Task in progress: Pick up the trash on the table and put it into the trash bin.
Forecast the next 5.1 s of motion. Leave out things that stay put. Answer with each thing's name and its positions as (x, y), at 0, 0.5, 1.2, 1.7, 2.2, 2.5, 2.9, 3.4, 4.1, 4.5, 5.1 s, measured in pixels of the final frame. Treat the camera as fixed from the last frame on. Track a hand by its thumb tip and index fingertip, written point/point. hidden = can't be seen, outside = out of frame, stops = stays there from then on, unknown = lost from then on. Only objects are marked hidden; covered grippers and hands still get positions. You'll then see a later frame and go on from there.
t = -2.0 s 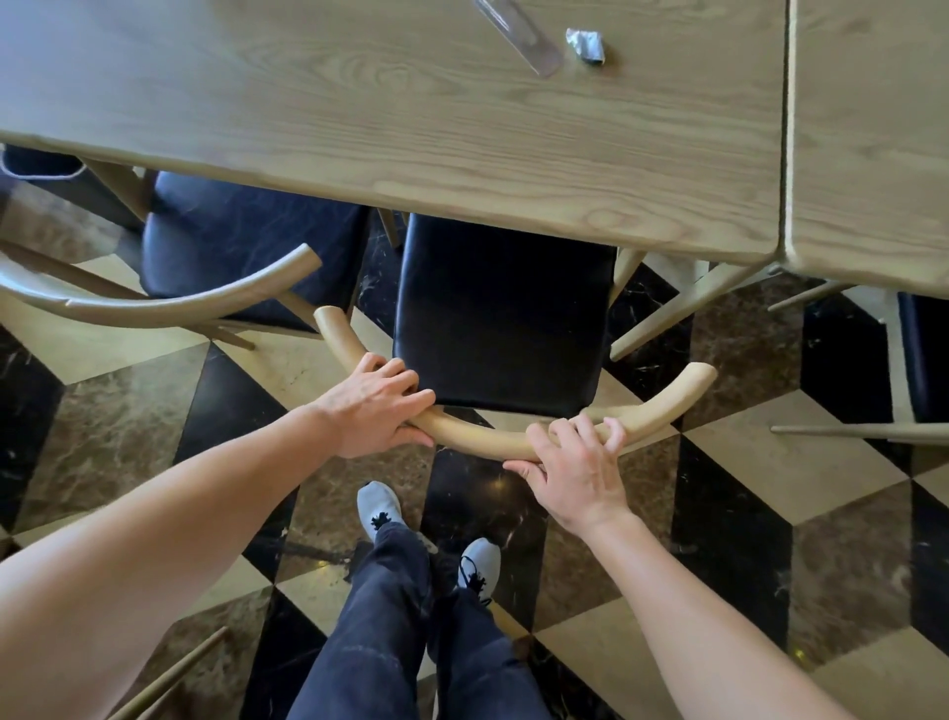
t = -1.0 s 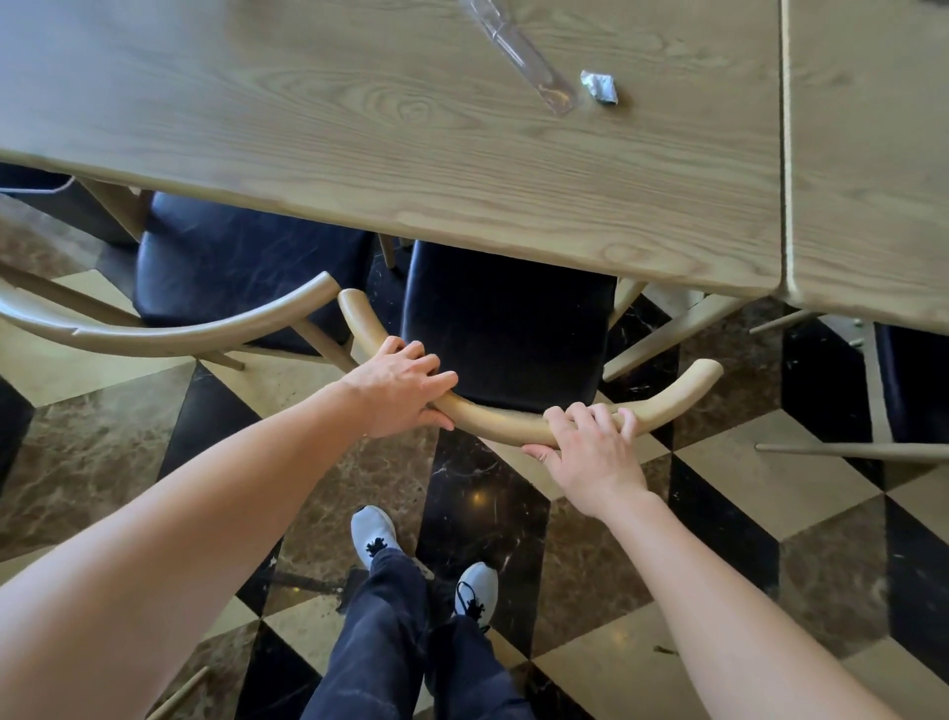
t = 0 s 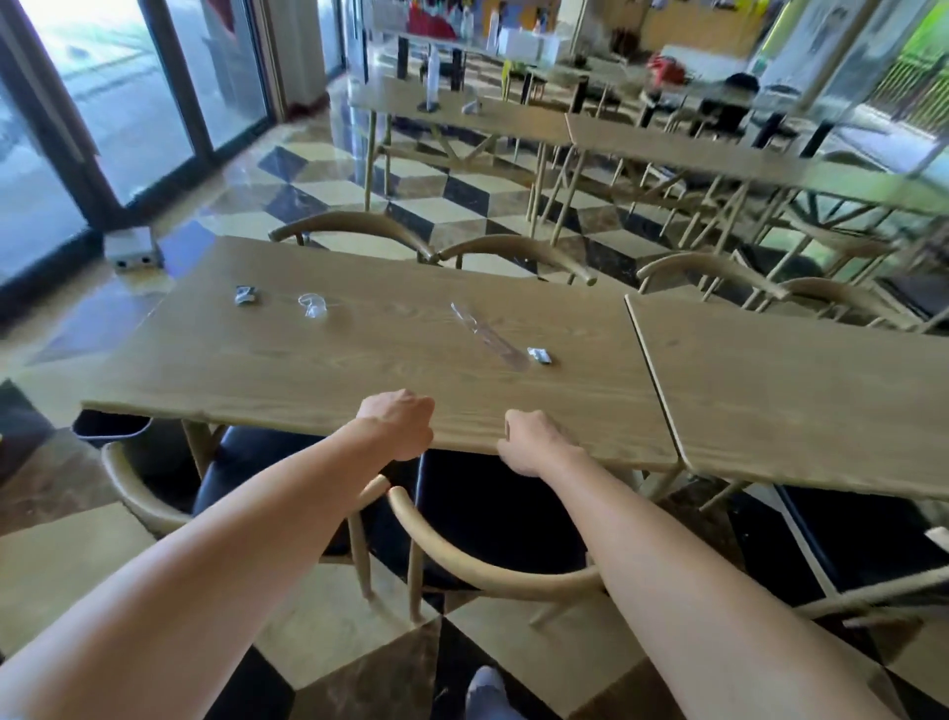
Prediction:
small clear plastic cup: (313, 306) (313, 306) (313, 306) (313, 306) (313, 306) (313, 306) (311, 303) (292, 335) (43, 413) outside (22, 318)
left hand: (418, 424)/(419, 422) (447, 377)/(446, 369) (156, 455)/(153, 456) (109, 418)/(108, 417) (234, 313)/(234, 312) (258, 306)/(256, 306) (263, 289)/(262, 277) (243, 319)/(250, 312) outside outside outside
right hand: (510, 439)/(513, 439) (530, 384)/(527, 384) (279, 420)/(286, 417) (269, 378)/(276, 380) (317, 314)/(319, 318) (320, 303)/(323, 305) (304, 301)/(311, 295) (288, 332)/(288, 326) (15, 408)/(38, 396) outside outside/(17, 303)

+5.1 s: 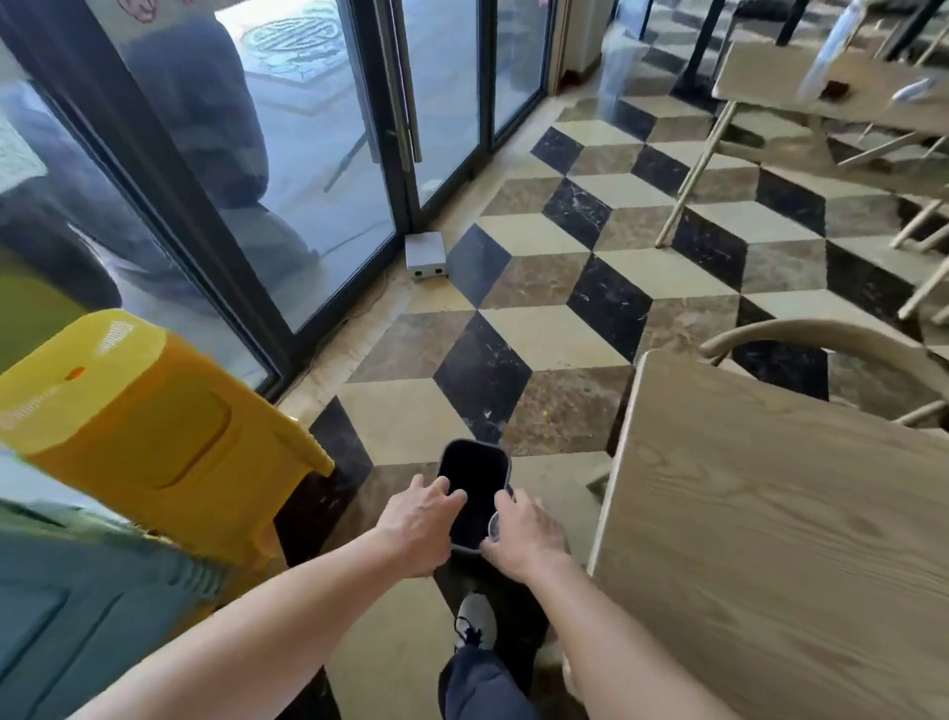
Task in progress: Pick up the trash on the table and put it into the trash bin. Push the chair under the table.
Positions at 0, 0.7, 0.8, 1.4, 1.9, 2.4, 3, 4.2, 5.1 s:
crumpled silver wrapper: hidden (467, 431) (466, 427) (462, 404) hidden hidden hidden hidden hidden
small clear plastic cup: (497, 524) (487, 452) (483, 452) hidden hidden hidden hidden hidden hidden
left hand: (441, 529)/(455, 502) (453, 432)/(462, 426) (444, 429)/(454, 425) (436, 384)/(449, 389) (547, 433)/(563, 428) outside outside outside outside
right hand: (482, 535)/(497, 506) (477, 448)/(493, 438) (471, 445)/(488, 437) (479, 423)/(489, 424) (584, 515)/(603, 527) outside unknown

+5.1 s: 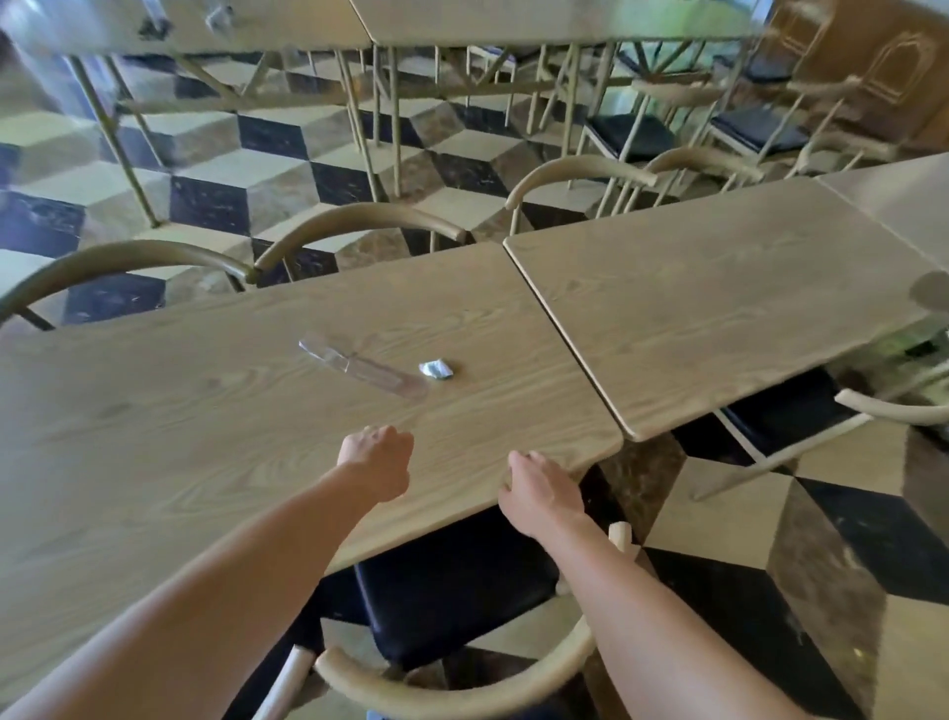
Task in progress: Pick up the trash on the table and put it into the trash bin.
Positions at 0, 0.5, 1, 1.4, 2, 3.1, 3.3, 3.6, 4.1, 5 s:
long clear plastic sleeve: (360, 368) (360, 368) (358, 380) (334, 464) (217, 601) outside outside outside outside outside
small silver-white foil packet: (436, 368) (436, 368) (434, 368) (397, 414) (325, 505) hidden hidden hidden hidden outside
left hand: (399, 459)/(402, 449) (385, 395)/(390, 367) (386, 385)/(387, 358) (365, 441)/(350, 426) (239, 551)/(231, 539) outside outside outside outside outside
right hand: (503, 481)/(510, 473) (443, 380)/(442, 359) (431, 383)/(422, 374) (420, 406)/(410, 405) (320, 501)/(313, 491) outside outside outside outside outside

